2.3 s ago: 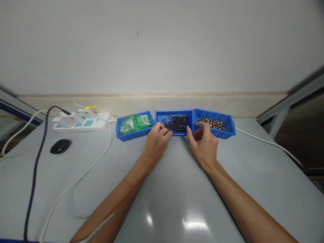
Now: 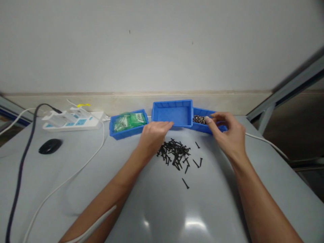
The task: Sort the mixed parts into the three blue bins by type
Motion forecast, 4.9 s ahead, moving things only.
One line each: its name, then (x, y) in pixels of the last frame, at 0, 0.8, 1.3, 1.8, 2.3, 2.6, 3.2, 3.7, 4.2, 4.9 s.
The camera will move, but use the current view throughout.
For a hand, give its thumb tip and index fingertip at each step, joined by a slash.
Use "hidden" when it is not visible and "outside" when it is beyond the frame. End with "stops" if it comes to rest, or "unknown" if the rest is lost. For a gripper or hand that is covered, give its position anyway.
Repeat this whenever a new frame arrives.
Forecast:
blue plastic bin: (209, 122) (215, 111) (162, 120) (157, 123) (156, 124) (162, 124) (180, 120) (168, 116) (223, 116) (205, 122)
bunch of black screws: (175, 153) (175, 153) (175, 153) (169, 155) (170, 158) (178, 162) stops
bunch of silver screws: (200, 119) (215, 110) (167, 119) (168, 129) (173, 135) (175, 139) (181, 147) (180, 145) stops
left hand: (165, 127)/(173, 124) (168, 124)/(172, 118) (167, 130)/(152, 107) (163, 137)/(147, 107) (166, 138)/(149, 106) (169, 137)/(153, 104) (189, 137)/(171, 97) (181, 130)/(152, 97) (177, 139)/(176, 126) (169, 139)/(173, 132)
right hand: (206, 120)/(209, 118) (212, 124)/(228, 130) (196, 135)/(199, 124) (175, 154)/(165, 144) (176, 154)/(168, 154) (185, 138)/(180, 144) (183, 135)/(175, 132) (185, 143)/(184, 125) (223, 129)/(216, 123) (195, 141)/(192, 136)

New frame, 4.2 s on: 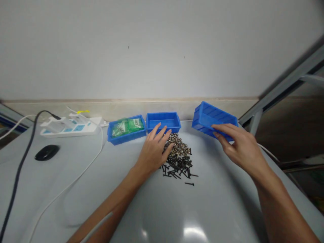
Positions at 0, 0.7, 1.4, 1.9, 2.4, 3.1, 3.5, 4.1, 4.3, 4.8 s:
blue plastic bin: (214, 122) (199, 127) stops
blue plastic bin: (127, 130) (127, 130) (127, 130) (123, 130) (128, 138) (143, 135) (171, 134) (156, 130) (142, 130) (116, 124)
bunch of green parts bags: (128, 127) (128, 127) (128, 127) (124, 128) (129, 133) hidden hidden (171, 143) (154, 156) (154, 156)
left hand: (173, 144)/(172, 131) (165, 144)/(169, 137) (138, 146)/(138, 153) (134, 150)/(134, 157) (145, 149)/(144, 138) (155, 155)/(145, 125) (170, 150)/(163, 116) (160, 139)/(151, 118) (143, 129)/(137, 114) (114, 124)/(99, 109)
right hand: (215, 134)/(209, 128) (190, 146)/(188, 141) (152, 140)/(146, 130) (137, 135)/(137, 137) (142, 146)/(142, 141) (155, 158)/(152, 128) (178, 150)/(174, 141) (183, 149)/(184, 131) (185, 147)/(184, 131) (127, 148)/(125, 137)

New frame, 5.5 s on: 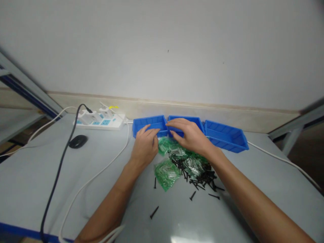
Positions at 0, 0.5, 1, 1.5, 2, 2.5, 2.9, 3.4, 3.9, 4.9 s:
bunch of green parts bags: (180, 161) (187, 155) (189, 153) (194, 151) (193, 153) (176, 156) (181, 156) (189, 160) stops
small clear parts bag: hidden hidden hidden hidden hidden hidden hidden (220, 160) (218, 159) (184, 133)
left hand: (155, 135)/(161, 131) (161, 151)/(166, 152) (163, 176)/(170, 173) (184, 188)/(189, 178) (169, 139)/(172, 145) (154, 135)/(158, 140) (167, 139)/(173, 143) (186, 137)/(183, 147) (188, 150)/(186, 159) (185, 138)/(180, 145)
right hand: (172, 132)/(164, 126) (178, 188)/(163, 169) (173, 168)/(163, 161) (205, 150)/(198, 138) (201, 156)/(192, 144) (181, 160)/(161, 149) (195, 154)/(181, 147) (224, 140)/(222, 153) (213, 165)/(214, 155) (213, 136)/(211, 134)

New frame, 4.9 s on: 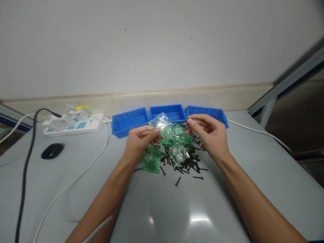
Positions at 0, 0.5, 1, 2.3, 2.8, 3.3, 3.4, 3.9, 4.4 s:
small clear parts bag: (160, 123) (131, 123) (131, 123) hidden hidden hidden hidden hidden hidden
small green parts bag: (178, 135) (181, 134) (173, 128) (125, 127) hidden hidden hidden hidden hidden
small green parts bag: hidden hidden hidden (170, 135) (136, 118) (127, 126) (127, 126) (127, 126) hidden
small green parts bag: hidden hidden hidden hidden hidden (181, 141) (181, 141) (177, 139) (131, 117)
left hand: (161, 128)/(159, 136) (145, 117)/(150, 121) (171, 137)/(170, 133) (175, 142)/(169, 148) (141, 117)/(143, 125) (141, 119)/(149, 118) (145, 118)/(152, 119) (173, 140)/(170, 151) (136, 116)/(141, 119)
right hand: (188, 122)/(188, 119) (188, 127)/(188, 124) (181, 128)/(187, 127) (176, 139)/(179, 125) (180, 141)/(178, 132) (179, 142)/(176, 136) (182, 139)/(177, 136) (177, 132)/(179, 127) (176, 139)/(177, 131)

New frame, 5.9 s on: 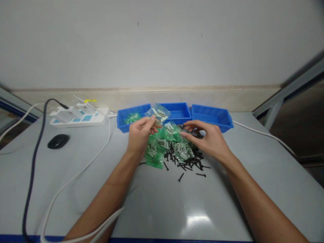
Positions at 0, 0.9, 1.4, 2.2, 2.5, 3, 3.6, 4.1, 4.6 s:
small green parts bag: (159, 113) (132, 117) (132, 117) (132, 117) (132, 117) (132, 117) hidden hidden hidden
small green parts bag: hidden hidden hidden (185, 142) (187, 132) (181, 137) (136, 119) stops
small green parts bag: hidden hidden hidden hidden (184, 152) (184, 152) (183, 150) (183, 148) (184, 136)
left hand: (157, 116)/(157, 126) (155, 116)/(160, 120) (159, 118)/(165, 124) (160, 119)/(167, 125) (167, 124)/(170, 125) (178, 139)/(176, 153) (149, 116)/(152, 117) (158, 121)/(163, 124) (173, 129)/(172, 127)
right hand: (181, 134)/(183, 126) (181, 139)/(179, 128) (178, 140)/(176, 131) (183, 135)/(180, 129) (188, 127)/(189, 121) (183, 132)/(184, 121) (181, 148)/(185, 143) (182, 146)/(183, 140) (188, 131)/(189, 127)

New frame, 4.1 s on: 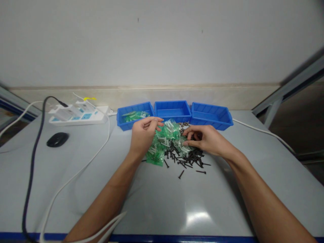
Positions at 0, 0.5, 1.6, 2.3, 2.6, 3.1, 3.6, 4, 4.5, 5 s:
small green parts bag: (183, 145) (185, 133) (135, 110) (136, 114) (136, 114) hidden hidden hidden hidden hidden
small green parts bag: (171, 128) (171, 128) (171, 128) (177, 125) (177, 128) (135, 114) stops
small green parts bag: hidden hidden hidden hidden hidden (169, 131) (172, 131) (178, 127) (185, 132) (172, 119)
left hand: (158, 118)/(163, 121) (173, 126)/(173, 124) (142, 111)/(145, 111) (171, 126)/(170, 122) (179, 138)/(178, 147) (144, 114)/(146, 110) (154, 116)/(157, 114) (168, 122)/(168, 120) (181, 135)/(177, 135) (169, 122)/(163, 132)
right hand: (182, 143)/(183, 138) (188, 128)/(189, 124) (185, 127)/(184, 123) (183, 126)/(185, 124) (182, 129)/(184, 122) (174, 137)/(170, 128) (179, 131)/(176, 127) (186, 124)/(189, 121) (190, 127)/(190, 116) (186, 123)/(185, 115)

